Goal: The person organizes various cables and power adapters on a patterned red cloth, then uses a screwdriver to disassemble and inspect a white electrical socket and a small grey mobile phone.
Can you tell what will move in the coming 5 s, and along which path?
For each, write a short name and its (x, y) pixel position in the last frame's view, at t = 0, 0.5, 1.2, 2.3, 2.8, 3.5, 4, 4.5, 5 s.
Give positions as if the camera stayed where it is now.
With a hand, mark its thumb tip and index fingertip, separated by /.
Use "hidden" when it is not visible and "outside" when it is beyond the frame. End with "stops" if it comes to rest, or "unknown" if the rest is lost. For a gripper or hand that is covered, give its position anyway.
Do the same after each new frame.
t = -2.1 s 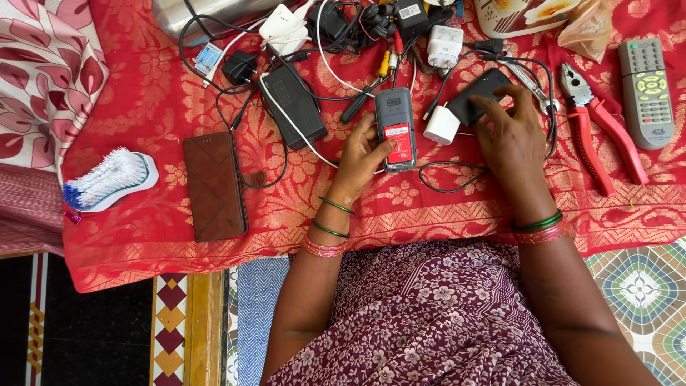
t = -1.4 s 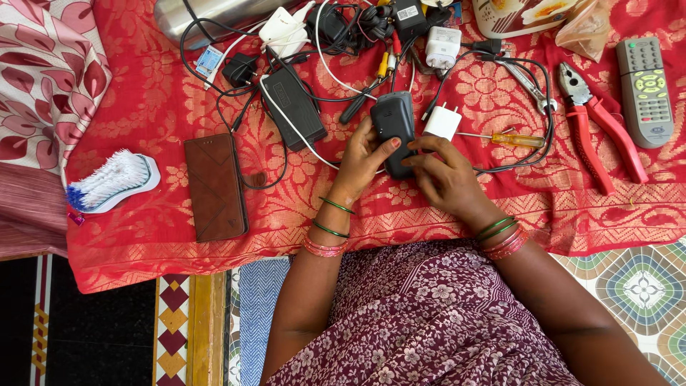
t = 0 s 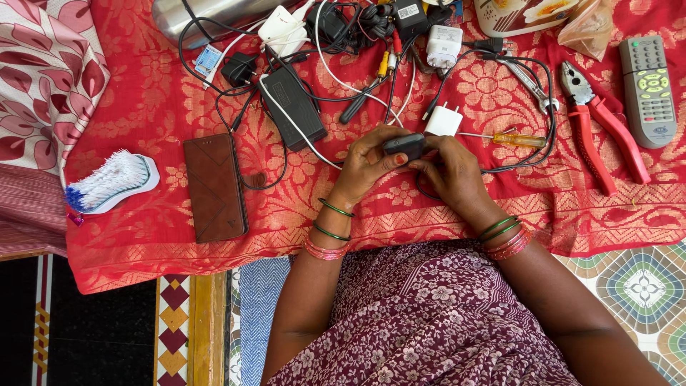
small dark grey mobile phone: (405, 146) (398, 150) (426, 122) (381, 110) (378, 118) (376, 112) stops
small white square charger: (443, 122) (443, 122) (443, 122) (443, 124) (423, 148) (421, 162) stops
yellow-handled screwdriver: (513, 138) (513, 138) (513, 138) (513, 138) (513, 138) (513, 138) (513, 138) (504, 137) (482, 139)
left hand: (404, 158)/(409, 135) (394, 144)/(400, 140) (412, 160)/(406, 158) (383, 126)/(376, 119) (381, 129)/(378, 129) (386, 128)/(381, 128) (404, 144)/(401, 137) (378, 126)/(364, 137) (401, 140)/(390, 137)
right hand: (413, 165)/(425, 143) (405, 175)/(419, 154) (426, 158)/(434, 157) (435, 137)/(456, 111) (424, 151)/(439, 127) (420, 106)/(425, 99) (416, 144)/(421, 139) (515, 128)/(523, 129) (490, 128)/(492, 123)

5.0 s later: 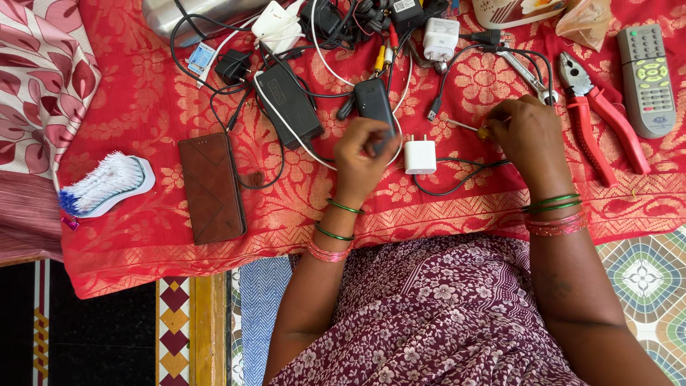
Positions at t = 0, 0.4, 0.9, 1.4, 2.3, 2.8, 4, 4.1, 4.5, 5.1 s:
small white square charger: (420, 157) (420, 153) (384, 125) (416, 143) (461, 105) stops
larger white USB charger: (441, 39) (441, 39) (441, 39) (441, 39) (441, 39) (450, 48) (397, 143) (412, 144) (415, 126) (415, 126)
yellow-handled screwdriver: (482, 132) (478, 138) (480, 138) (483, 142) (482, 147) (503, 143) (519, 126) (518, 127) (512, 129) (510, 132)
black rectangular power brick: (287, 104) (287, 104) (287, 104) (287, 104) (287, 104) (287, 104) (287, 104) (287, 104) (287, 104) (260, 110)
left hand: (399, 136)/(388, 132) (427, 171)/(423, 137) (367, 121)/(379, 101) (419, 165)/(412, 124) (443, 99)/(438, 72) (435, 56)/(429, 44) (390, 157)/(392, 132) (411, 159)/(404, 132) (405, 157)/(404, 132) (315, 144)/(304, 154)
right hand: (491, 121)/(492, 116) (485, 124)/(486, 118) (486, 126)/(481, 117) (494, 118)/(497, 118) (500, 114)/(504, 114) (515, 149)/(520, 139) (524, 136)/(534, 123) (521, 136)/(531, 120) (517, 139)/(523, 126) (511, 139)/(519, 130)

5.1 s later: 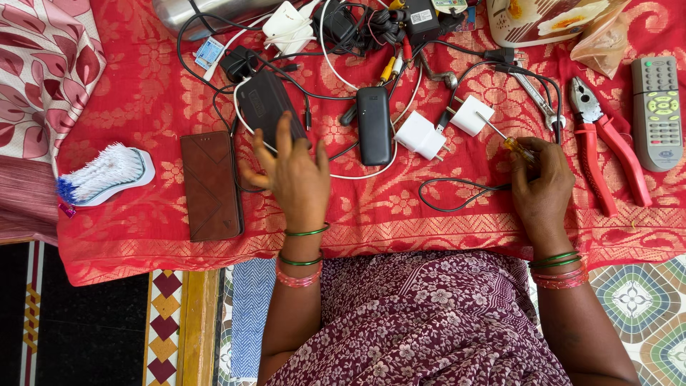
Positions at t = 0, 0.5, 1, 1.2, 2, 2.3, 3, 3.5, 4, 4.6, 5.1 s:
yellow-handled screwdriver: (514, 146) (513, 145) (509, 147) (506, 147) (505, 152) (470, 145) (476, 129) stops
black rectangular power brick: (269, 108) (250, 115) (273, 99) stops
RCA cable bundle with coloured plugs: (389, 31) (389, 31) (389, 31) (388, 34) (325, 94) (338, 74) (327, 57) stops
black adapter with white label: (421, 18) (421, 18) (421, 18) (421, 18) (421, 18) (421, 18) (422, 5) (405, 13) (411, 13) (372, 45) (364, 40)
left hand: (321, 145)/(309, 155) (280, 137)/(256, 141) (383, 95)/(373, 79) (405, 87)/(404, 60) (310, 114)/(296, 109) (347, 83)/(328, 58) (414, 47)/(403, 14) (411, 39)/(385, 8) (413, 39)/(389, 2) (377, 15)/(379, 9) (342, 12)/(369, 18)
right hand: (515, 153)/(524, 145) (513, 152)/(523, 146) (509, 155)/(520, 142) (507, 157)/(516, 143) (501, 159)/(509, 145) (475, 156)/(471, 137) (441, 25)/(444, 6) (436, 42)/(432, 24) (419, 57)/(429, 4) (463, 23)/(460, 8) (461, 43)/(449, 41)

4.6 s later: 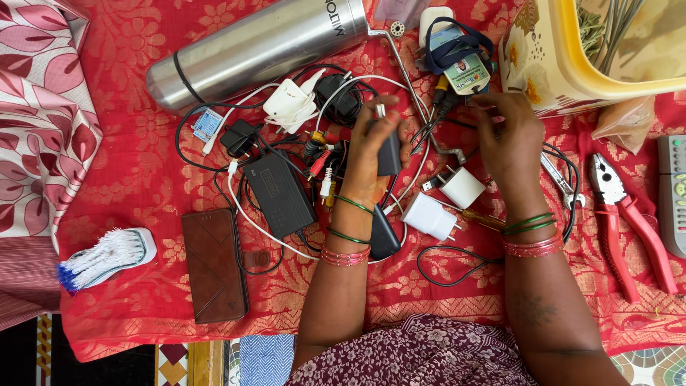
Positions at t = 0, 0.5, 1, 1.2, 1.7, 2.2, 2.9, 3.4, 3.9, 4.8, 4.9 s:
small dark grey mobile phone: (383, 233) (383, 233) (383, 233) (383, 233) (383, 233) (373, 219) (424, 201) (434, 229) stops
larger white USB charger: (430, 217) (430, 217) (430, 217) (430, 217) (440, 226) (454, 238) (509, 248) (506, 332) stops
black adapter with white label: (387, 148) (378, 136) (367, 157) (321, 207) (288, 292) (330, 276) (413, 258) (404, 255) (437, 303) stops
small black charger with thin cord: (239, 137) (239, 137) (239, 137) (239, 137) (239, 137) (239, 137) (239, 137) (239, 137) (248, 215) (274, 199) (273, 198)
left hand: (392, 116)/(393, 101) (353, 105)/(381, 106) (325, 120)/(369, 106) (266, 158)/(317, 144) (255, 238)/(292, 231) (301, 225)/(328, 219) (396, 237)/(392, 201) (321, 235)/(310, 231) (477, 319)/(470, 300) (294, 222)/(280, 209) (285, 210)/(255, 193)
right hand: (481, 111)/(478, 97) (477, 125)/(465, 121) (475, 122)/(461, 100) (467, 119)/(456, 106) (378, 210)/(376, 194) (382, 243)/(368, 206) (432, 207)/(438, 182) (398, 254)/(390, 237) (415, 301)/(391, 256) unknown

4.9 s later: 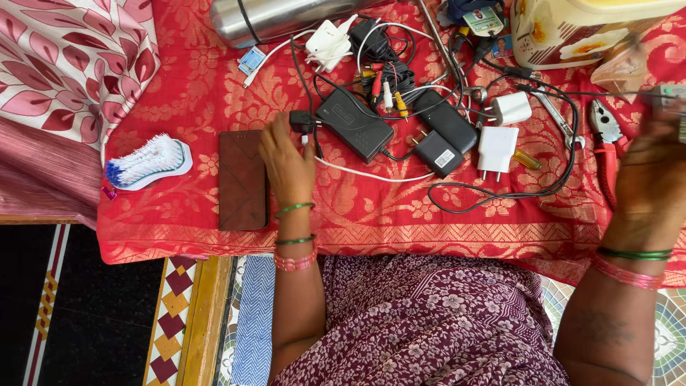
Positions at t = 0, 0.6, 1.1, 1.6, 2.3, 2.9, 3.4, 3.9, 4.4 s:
RCA cable bundle with coloured plugs: (389, 83) (389, 83) (389, 83) (398, 85) (482, 141) (485, 135) (485, 133) (471, 114) (471, 114)
small black charger with thin cord: (301, 121) (287, 108) (486, 152) (489, 75) stops
white charger wrapped in white cable: (328, 44) (328, 44) (328, 44) (328, 44) (328, 44) (346, 40) (356, 50) (425, 86) (445, 101)
left hand: (310, 140)/(287, 116) (311, 97)/(293, 97) (475, 168)/(475, 130) (404, 111)/(386, 73) (440, 131)/(451, 131) (359, 59)/(338, 24) (365, 64)/(338, 42) (407, 109)/(404, 77) (438, 117)/(426, 99)

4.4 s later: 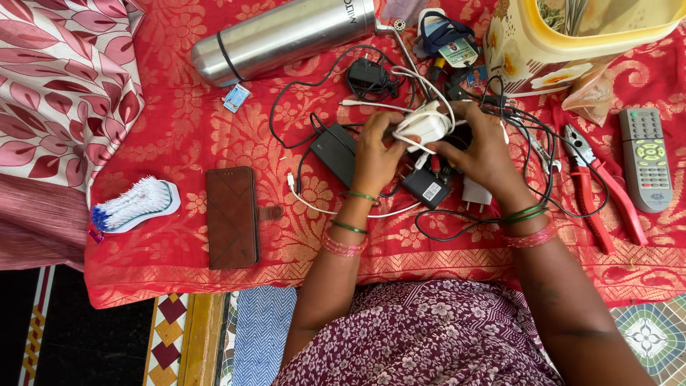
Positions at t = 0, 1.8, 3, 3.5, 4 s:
white charger wrapped in white cable: (423, 125) (422, 97) (390, 114) (428, 100) (478, 113)
stainless steel bottle: (285, 36) (281, 25) hidden outside outside
left hand: (419, 139)/(406, 123) (409, 126)/(400, 102) (406, 125)/(404, 97) (415, 124)/(413, 98) (392, 133)/(386, 126)
right hand: (432, 147)/(446, 111) (295, 69)/(256, 9) unknown

